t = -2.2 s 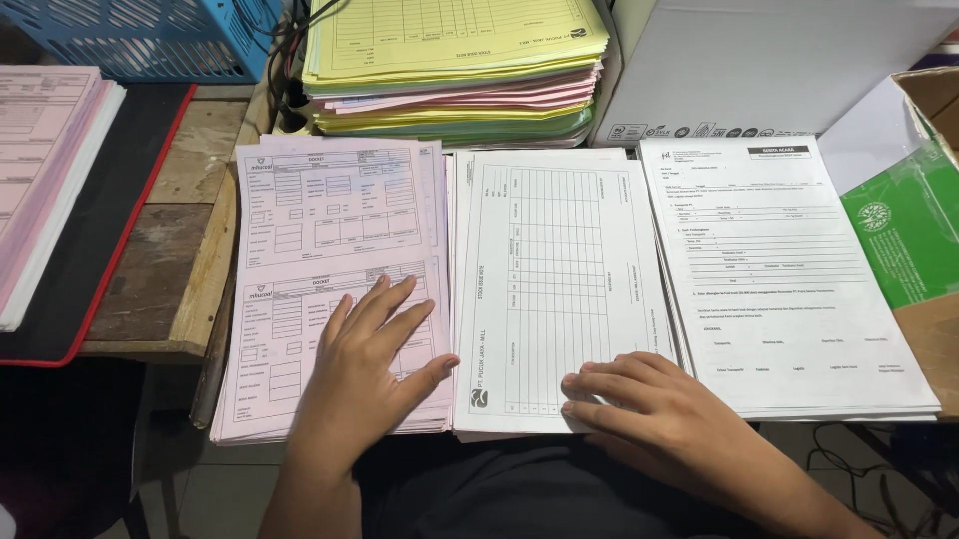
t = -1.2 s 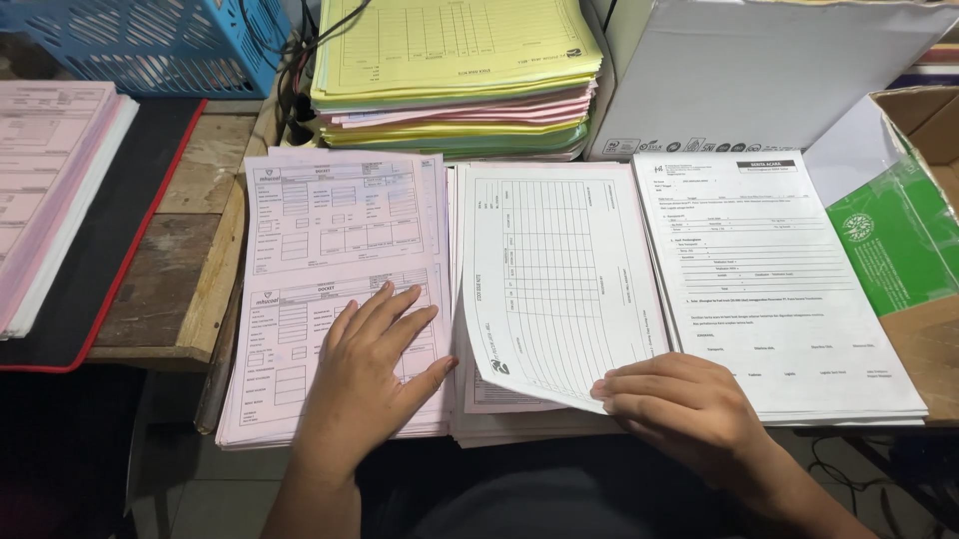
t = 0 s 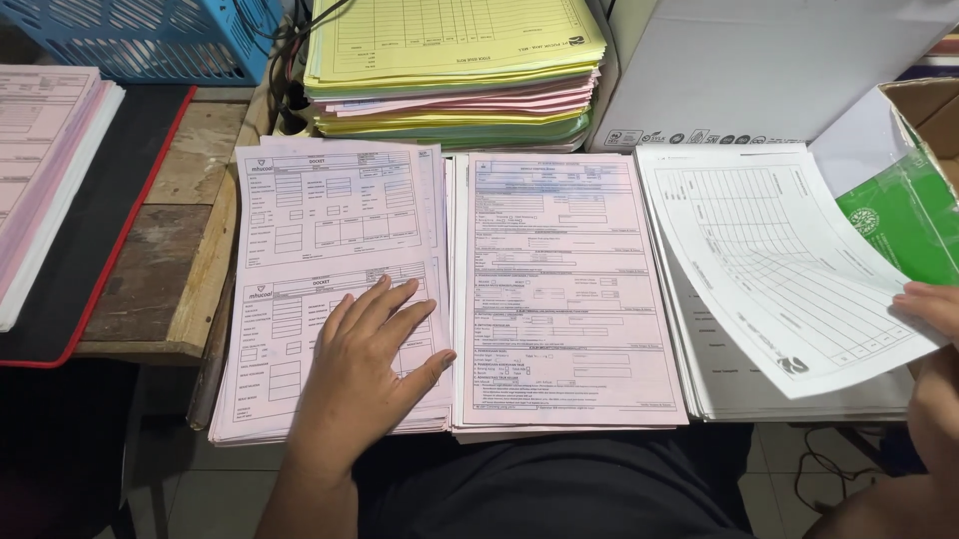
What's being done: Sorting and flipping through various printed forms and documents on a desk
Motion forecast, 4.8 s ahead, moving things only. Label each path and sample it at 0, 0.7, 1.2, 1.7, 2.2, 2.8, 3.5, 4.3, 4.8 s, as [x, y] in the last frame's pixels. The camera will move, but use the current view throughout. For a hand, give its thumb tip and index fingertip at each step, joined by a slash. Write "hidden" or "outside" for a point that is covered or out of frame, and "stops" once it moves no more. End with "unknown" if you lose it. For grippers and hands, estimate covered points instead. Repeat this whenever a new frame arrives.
white landscape table form with logo: [779, 273] [760, 261] stops
pink form with blue smudged header: [566, 280] [566, 280] [558, 282] [564, 283] [543, 273] [372, 277] [343, 290] [349, 279] [343, 280]
left hand: [448, 357]/[433, 304] [451, 357]/[432, 305] [444, 360]/[430, 312] [507, 409]/[519, 392] [434, 344]/[456, 335] [243, 364]/[289, 362] [285, 459]/[265, 364] [372, 415]/[330, 312] [364, 331]/[321, 226]
right hand: [941, 346]/[903, 307] [731, 397]/[765, 325] [622, 428]/[610, 405] [630, 404]/[635, 396] [665, 393]/[691, 411] [559, 409]/[593, 414] [559, 410]/[596, 413] [559, 410]/[593, 413] [598, 390]/[598, 362]

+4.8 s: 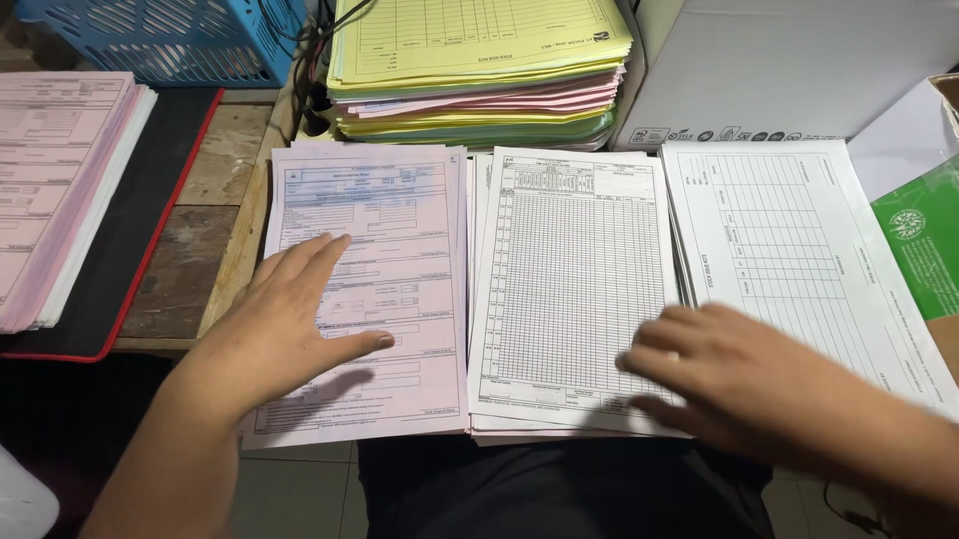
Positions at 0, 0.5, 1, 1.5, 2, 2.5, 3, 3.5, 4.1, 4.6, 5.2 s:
left hand: [387, 338]/[347, 232] [352, 182]/[280, 138] [362, 155]/[287, 119] [361, 164]/[289, 130] [368, 174]/[297, 165] [369, 180]/[326, 148] [352, 395]/[347, 244] [331, 441]/[346, 316] [503, 404]/[447, 399] [499, 381]/[449, 388] [478, 367]/[454, 386]
right hand: [624, 404]/[624, 375] [518, 178]/[514, 158] [489, 170]/[480, 161] [440, 155]/[431, 141] [421, 161]/[401, 152] [424, 171]/[405, 158] [425, 152]/[409, 153] [421, 158]/[390, 149] [603, 438]/[543, 405] [630, 435]/[600, 410] [641, 420]/[624, 404]

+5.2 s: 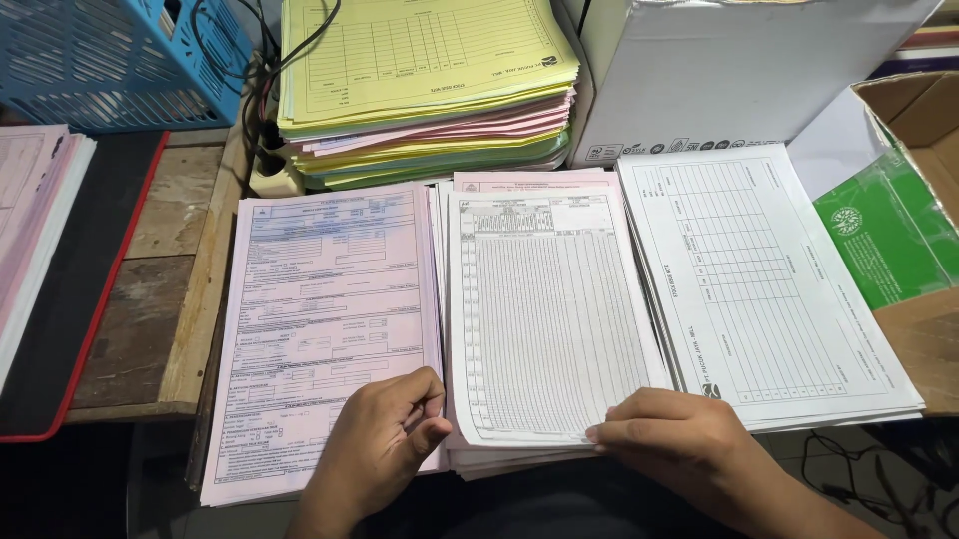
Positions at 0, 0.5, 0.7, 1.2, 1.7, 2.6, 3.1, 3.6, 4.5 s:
white fine-grid form: [551, 317] [700, 323] [719, 303] [750, 269] [757, 268] [750, 276] stops
pink two-part delivery form: [532, 181] [532, 181] [532, 181] [532, 181] [532, 181] [548, 296] [543, 303] [543, 299] [336, 325]
left hand: [445, 419]/[425, 432] [475, 416]/[431, 422] [476, 414]/[431, 423] [478, 415]/[436, 426] [479, 415]/[442, 430] [480, 413]/[448, 422] [481, 415]/[454, 420] [502, 410]/[520, 396] [159, 430]/[227, 416]
right hand: [616, 451]/[597, 436] [851, 437]/[820, 410] unknown

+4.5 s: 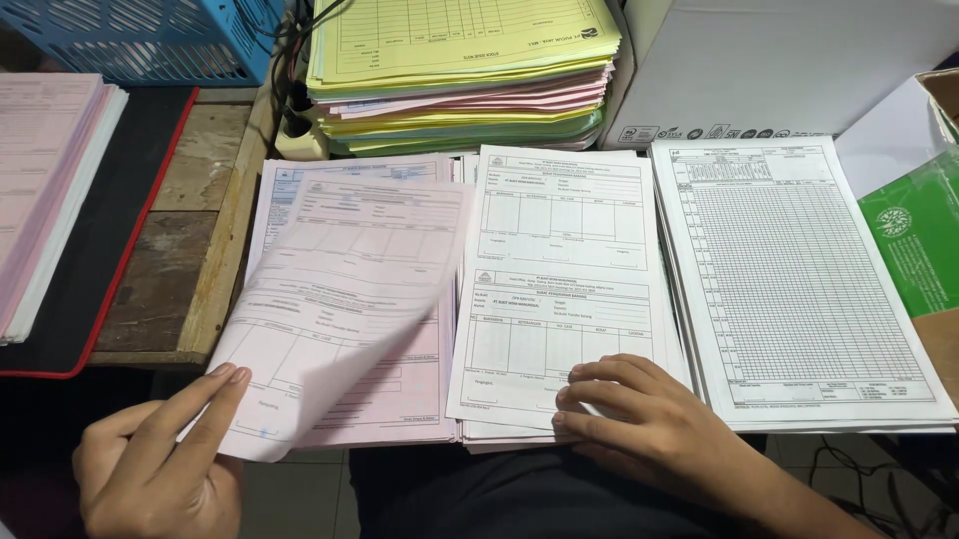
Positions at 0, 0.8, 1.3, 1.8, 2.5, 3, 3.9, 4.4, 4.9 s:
white two-part delivery form: [565, 281] [565, 281] [565, 281] [565, 281] [565, 281] [578, 291] [582, 288] [667, 307] hidden
pink fine-grid form: hidden hidden hidden hidden hidden hidden [580, 159] [548, 339] [595, 307]
left hand: [184, 383]/[247, 375] [325, 413]/[300, 387] [308, 251]/[259, 201] [321, 224]/[290, 223] [326, 235]/[284, 213] [328, 276]/[283, 229] [560, 431]/[548, 335] [546, 411]/[556, 394] [534, 438]/[546, 422]
right hand: [569, 439]/[559, 419] [580, 460]/[558, 423] [528, 401]/[487, 348] [496, 421]/[454, 387] [493, 448]/[437, 426] [604, 442]/[590, 422] [653, 401]/[647, 388] [866, 430]/[836, 395] unknown

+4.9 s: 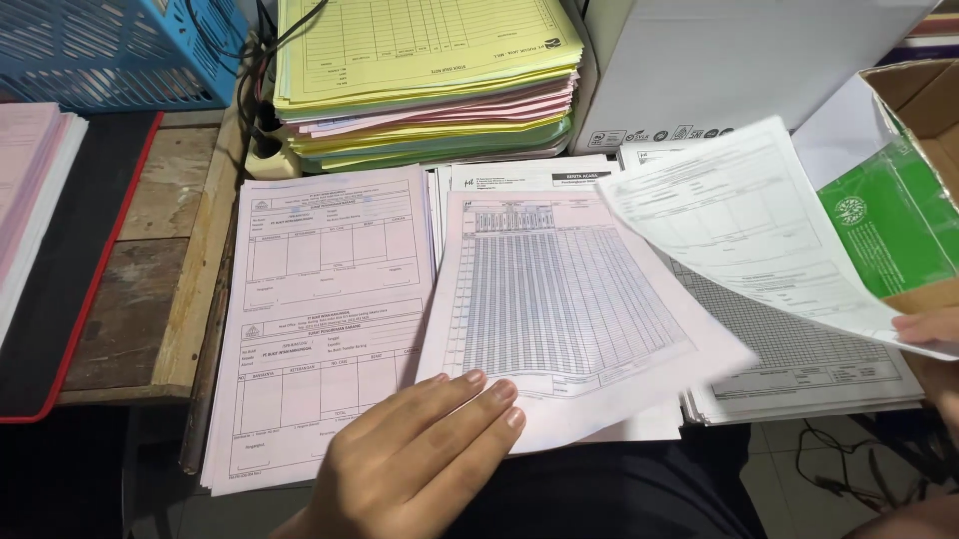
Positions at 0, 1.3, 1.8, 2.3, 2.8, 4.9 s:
pink fine-grid form: [554, 307] [318, 302] [324, 310] [321, 314] stops
white form with black title box: [539, 177] [539, 177] [539, 177] [539, 177] [546, 306] [747, 256]
left hand: [505, 440]/[517, 423] [247, 458]/[273, 421] [281, 495]/[287, 433] [391, 482]/[392, 428] [410, 483]/[400, 408] [520, 435]/[537, 421]

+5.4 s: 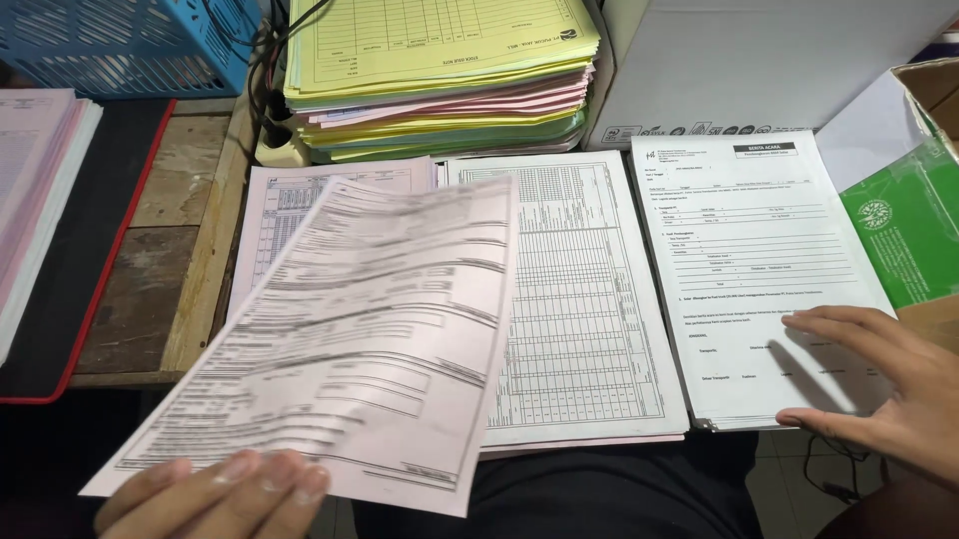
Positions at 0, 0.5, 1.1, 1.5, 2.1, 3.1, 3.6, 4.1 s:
pink fine-grid form: [282, 210] [282, 210] [282, 210] [282, 210] [246, 325] hidden hidden hidden
pink form with black printed sections: [404, 298] [323, 296] [390, 305] [395, 294] [383, 288] [351, 305] [334, 302] [335, 302]
right hand: [783, 419]/[786, 326] [762, 401]/[760, 306] [692, 433]/[681, 337] [565, 467]/[547, 435] [556, 461]/[540, 434] [492, 461]/[459, 412] [490, 462]/[448, 405] [596, 441]/[581, 418]

